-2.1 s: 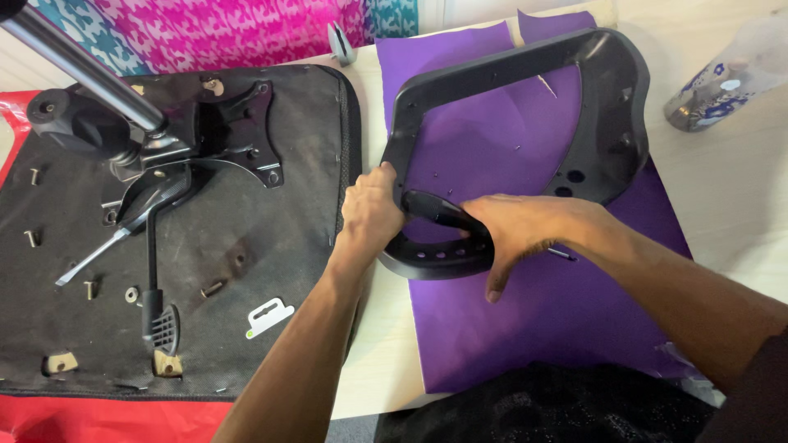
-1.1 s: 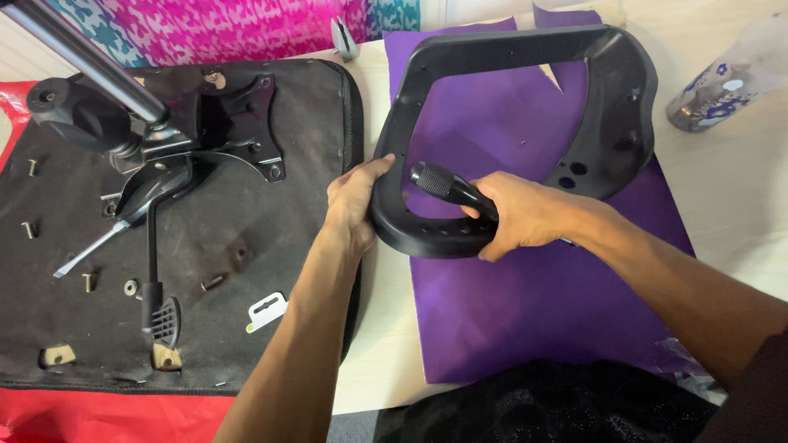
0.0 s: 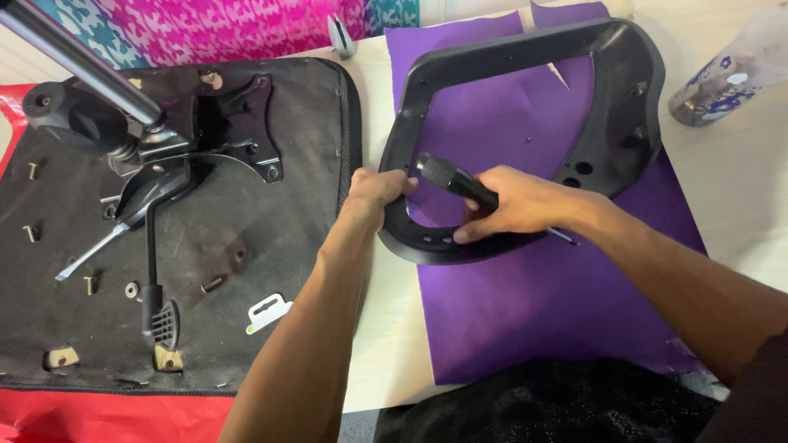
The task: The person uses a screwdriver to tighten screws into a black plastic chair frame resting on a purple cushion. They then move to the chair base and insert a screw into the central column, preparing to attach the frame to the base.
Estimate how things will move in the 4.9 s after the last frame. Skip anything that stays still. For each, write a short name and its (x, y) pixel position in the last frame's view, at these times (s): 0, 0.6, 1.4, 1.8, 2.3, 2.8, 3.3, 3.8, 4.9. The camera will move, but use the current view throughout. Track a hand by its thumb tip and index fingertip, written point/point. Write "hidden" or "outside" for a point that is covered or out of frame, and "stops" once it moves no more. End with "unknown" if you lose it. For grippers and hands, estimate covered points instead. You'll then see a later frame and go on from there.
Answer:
black plastic armrest frame: (523, 138) (518, 169) stops
black-handled screwdriver with thin shaft: (484, 196) (490, 150) (446, 129) (401, 144) (349, 138) (247, 143) (142, 190) (114, 190) (58, 195)
black-handled flathead screwdriver: (126, 225) (126, 225) (126, 225) (126, 225) (126, 225) (126, 225) (126, 225) (144, 215) outside
left hand: (411, 183)/(405, 187) (407, 192)/(378, 172) (352, 209)/(321, 156) (352, 208)/(319, 162) (339, 172)/(349, 148) (212, 174)/(243, 199) (75, 194)/(133, 242) (48, 198)/(114, 233) (60, 222)/(64, 202)
right hand: (460, 242)/(481, 224) (467, 153)/(470, 169) (423, 127)/(431, 153) (374, 144)/(386, 163) (334, 138)/(333, 136) (258, 172)/(252, 169) (228, 234)/(200, 205) (233, 203)/(216, 182) outside/(18, 211)

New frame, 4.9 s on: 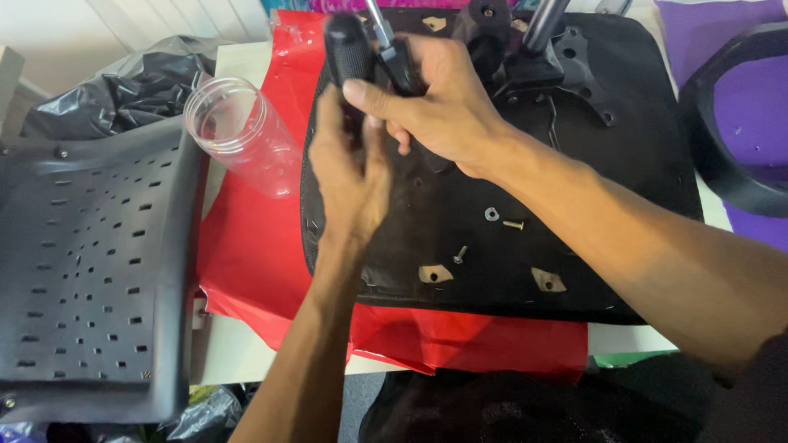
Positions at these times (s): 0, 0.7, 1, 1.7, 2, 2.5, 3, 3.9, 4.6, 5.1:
black-handled screwdriver with thin shaft: (353, 86) (127, 93) (156, 113) (179, 113) (89, 114) stops
black-handled flathead screwdriver: (399, 68) (353, 81) (347, 77) (383, 91) (368, 106) (417, 117) (416, 123) (401, 134) (418, 42) (430, 31)
black chair seat: (495, 170) (495, 170) (495, 170) (495, 170) (495, 170) (495, 170) (392, 151) (393, 149) (371, 141) (371, 141)
chair tilt mechanism with metal column: (517, 68) (517, 68) (517, 68) (517, 68) (517, 68) (517, 68) (517, 68) (517, 68) (517, 68) (376, 58)
left hand: (373, 111)/(366, 92) (169, 99)/(109, 78) (194, 118)/(134, 102) (209, 100)/(160, 84) (179, 94)/(136, 68) (273, 170)/(219, 171) (270, 166)/(227, 191) (283, 178)/(226, 199) (352, 88)/(335, 53) (393, 73)/outside
right hand: (349, 91)/(358, 90) (351, 101)/(352, 87) (356, 102)/(355, 85) (382, 122)/(382, 108) (387, 136)/(391, 123) (418, 146)/(442, 132) (431, 140)/(436, 144) (437, 160)/(437, 154) (446, 64)/(454, 59) (452, 58)/(474, 54)

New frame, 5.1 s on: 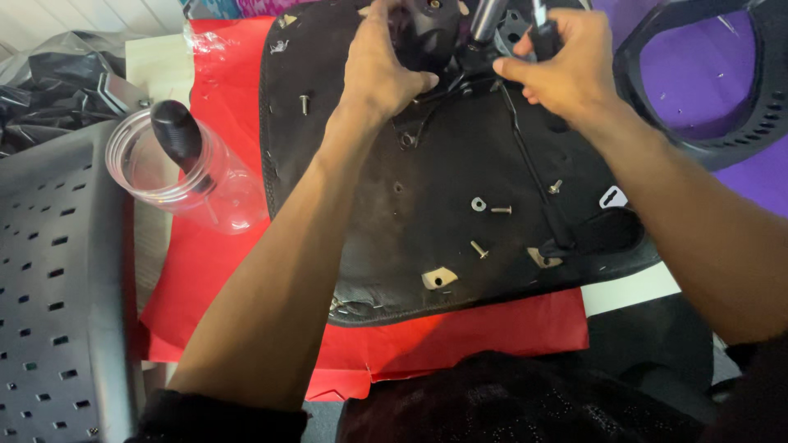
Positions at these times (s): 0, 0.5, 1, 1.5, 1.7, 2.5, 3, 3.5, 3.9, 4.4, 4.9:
black-handled flathead screwdriver: (543, 34) (518, 30) (516, 30) (518, 42) (520, 47) (520, 52) (525, 56) (528, 51) (527, 60) (525, 58) (508, 64)
chair tilt mechanism with metal column: (458, 64) (462, 73) (465, 80) (465, 92) (464, 93) (465, 96) (469, 97) (465, 101) (465, 106) (463, 104) (455, 102)
left hand: (434, 79)/outside (451, 82)/(410, 10) (450, 86)/(414, 15) (448, 97)/(415, 26) (447, 100)/(415, 27) (452, 105)/(415, 36) (454, 111)/(420, 40) (454, 141)/(397, 73) (447, 149)/(407, 94) (444, 149)/(407, 89) (412, 148)/(395, 97)
right hand: (503, 63)/(528, 59) (480, 47)/outside (482, 51)/(487, 22) (481, 59)/(485, 34) (481, 65)/(487, 41) (483, 72)/(491, 51) (480, 70)/(491, 50) (487, 73)/(495, 52) (484, 79)/(490, 60) (483, 78)/(490, 57) (479, 94)/(481, 53)

